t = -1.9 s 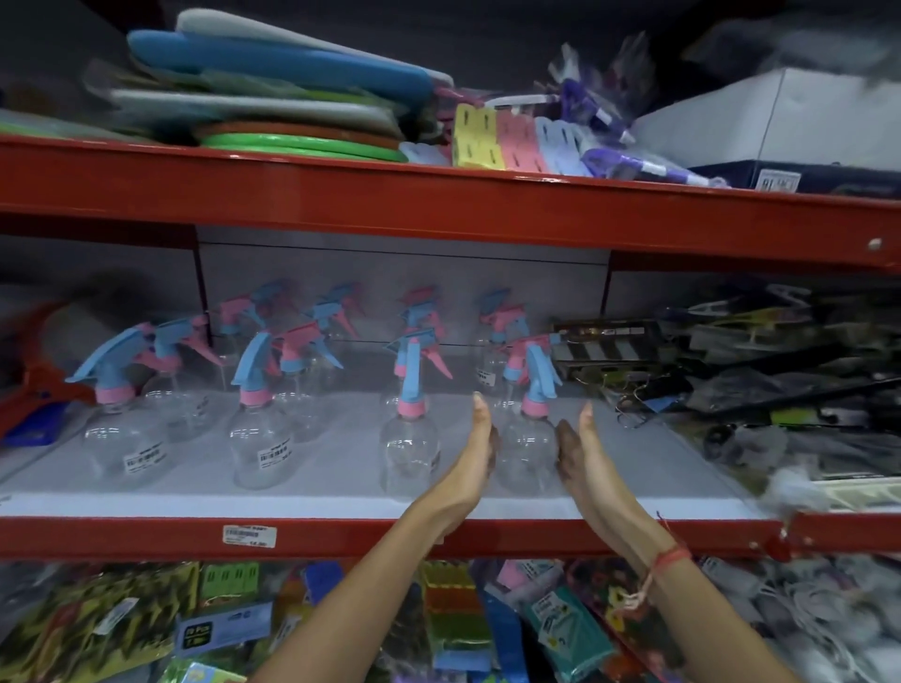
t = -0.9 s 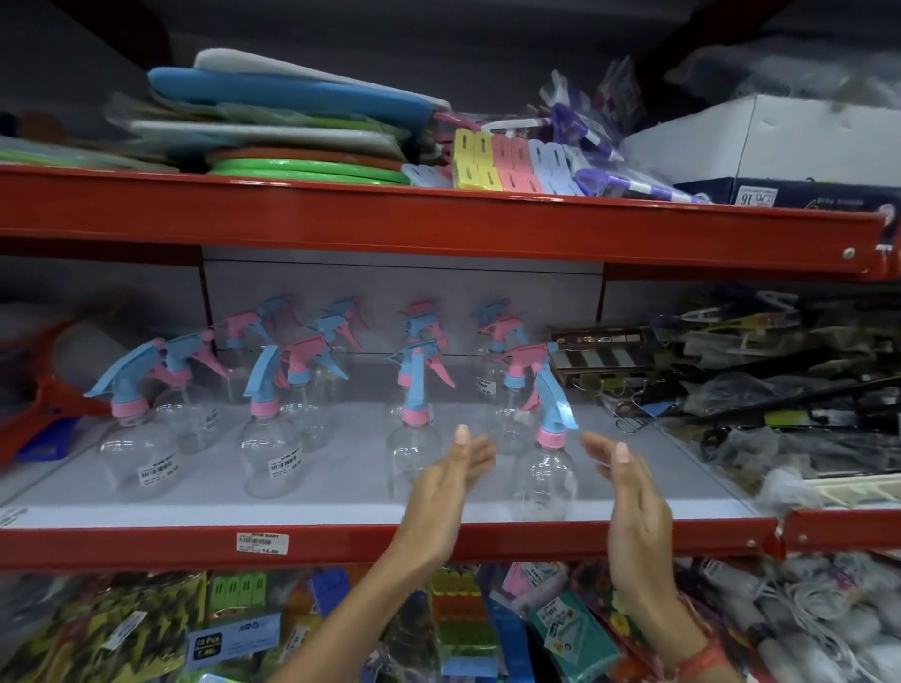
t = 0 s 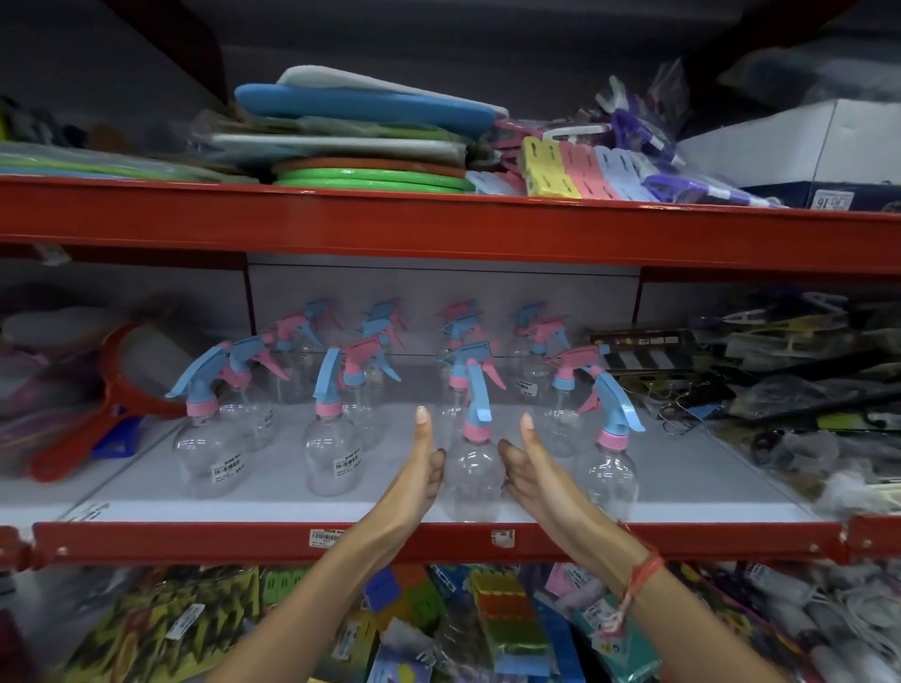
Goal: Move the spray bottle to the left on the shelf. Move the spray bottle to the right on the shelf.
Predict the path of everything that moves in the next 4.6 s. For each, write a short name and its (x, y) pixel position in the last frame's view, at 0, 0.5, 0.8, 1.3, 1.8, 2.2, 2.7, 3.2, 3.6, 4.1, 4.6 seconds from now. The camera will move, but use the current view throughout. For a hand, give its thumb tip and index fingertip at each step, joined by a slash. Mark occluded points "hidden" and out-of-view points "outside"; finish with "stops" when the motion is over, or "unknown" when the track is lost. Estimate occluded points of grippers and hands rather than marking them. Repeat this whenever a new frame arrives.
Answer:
clear spray bottle with blue and pink trigger: (331, 431) (331, 431) (331, 431) (331, 431) (314, 456) (305, 457) stops
clear spray bottle with blue and pink trigger: (207, 430) (207, 430) (207, 430) (207, 430) (207, 430) (207, 430) (207, 430) (195, 442) (186, 453) (191, 455) (165, 456)
left hand: (427, 411)/(449, 444) (413, 425)/(436, 443) (325, 445)/(357, 449) (266, 394)/(297, 414) (250, 423)/(300, 440) (228, 432)/(286, 440) (114, 400)/(160, 411) (60, 412)/(166, 439) (39, 424)/(155, 452) (74, 437)/(154, 456) (55, 411)/(165, 449)
right hand: (520, 420)/(500, 438) (527, 435)/(504, 438) (466, 449)/(433, 457) (357, 399)/(366, 414) (336, 427)/(328, 447) (338, 434)/(351, 430) (209, 409)/(233, 407) (185, 407)/(233, 433) (192, 423)/(216, 451) (222, 399)/(235, 416) (196, 420)/(210, 431)

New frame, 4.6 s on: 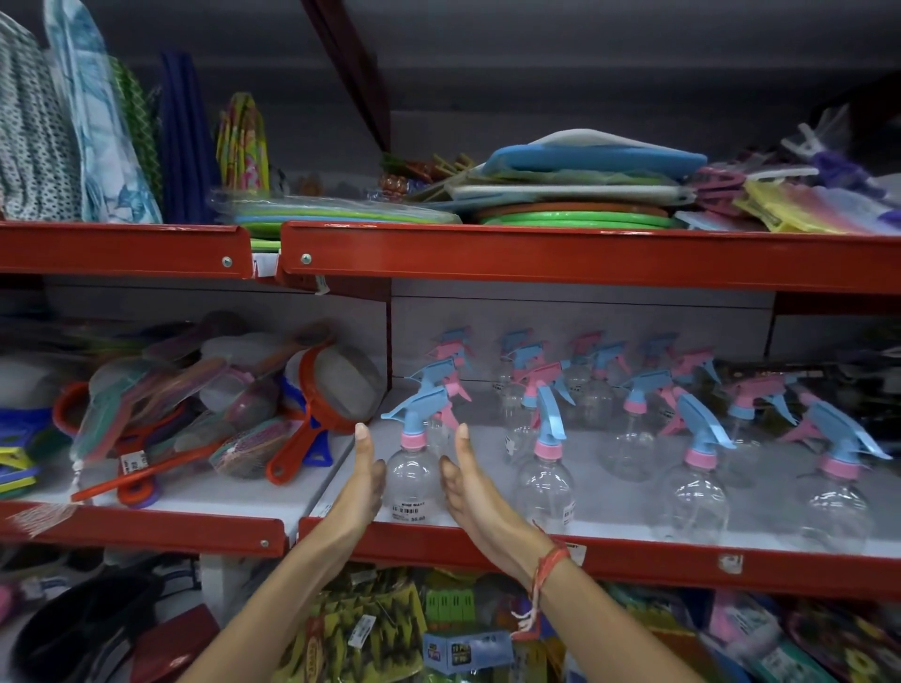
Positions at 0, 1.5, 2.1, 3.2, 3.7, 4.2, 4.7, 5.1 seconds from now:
left hand: (373, 415)/(424, 456) (521, 432)/(522, 450) (517, 442)/(515, 454) (696, 452)/(659, 478) (673, 441)/(639, 461) (674, 449)/(644, 457) (779, 480)/(814, 507) (867, 469)/(863, 496)
right hand: (460, 430)/(437, 443) (602, 433)/(562, 450) (609, 447)/(573, 456) (750, 433)/(690, 457) (767, 455)/(703, 473) (785, 461)/(714, 481) outside (878, 442)/(794, 455)

